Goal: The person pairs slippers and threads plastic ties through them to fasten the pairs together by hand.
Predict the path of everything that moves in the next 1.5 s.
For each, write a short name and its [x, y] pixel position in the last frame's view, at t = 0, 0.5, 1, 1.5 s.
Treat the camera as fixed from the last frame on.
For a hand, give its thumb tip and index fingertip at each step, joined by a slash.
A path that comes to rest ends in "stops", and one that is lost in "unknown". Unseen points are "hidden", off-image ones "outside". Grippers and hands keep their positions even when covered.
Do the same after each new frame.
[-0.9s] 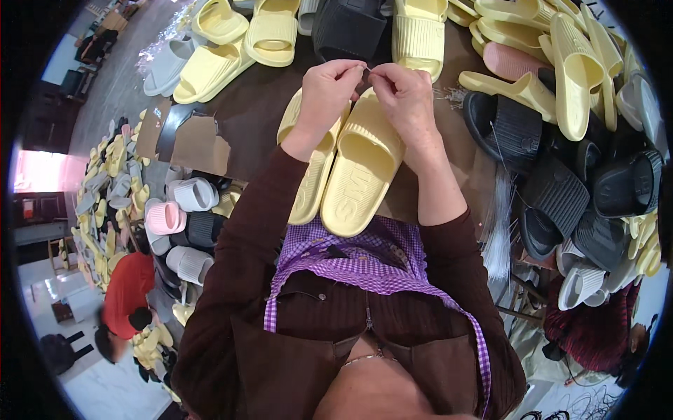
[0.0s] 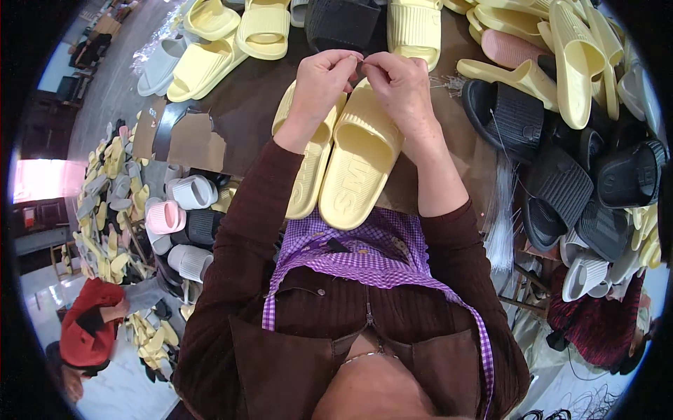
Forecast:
left hand: [355, 58]/[364, 58] [356, 58]/[361, 59] [353, 74]/[359, 77] [329, 51]/[331, 20]
right hand: [370, 68]/[368, 65] [372, 62]/[370, 60] [370, 78]/[371, 77] [387, 57]/[386, 49]

